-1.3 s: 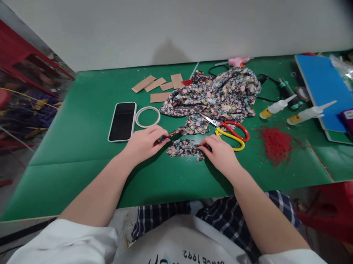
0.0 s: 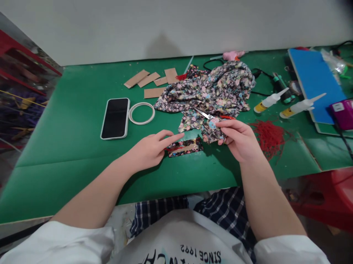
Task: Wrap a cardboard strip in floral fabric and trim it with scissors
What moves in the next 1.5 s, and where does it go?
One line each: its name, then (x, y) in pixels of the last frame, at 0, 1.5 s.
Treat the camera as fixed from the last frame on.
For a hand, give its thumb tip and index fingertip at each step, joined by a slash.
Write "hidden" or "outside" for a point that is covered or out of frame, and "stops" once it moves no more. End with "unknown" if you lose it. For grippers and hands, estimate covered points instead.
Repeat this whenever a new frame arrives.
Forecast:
left hand: (162, 148)/(183, 135) (179, 115)/(183, 107)
right hand: (221, 129)/(218, 125) (253, 105)/(274, 93)

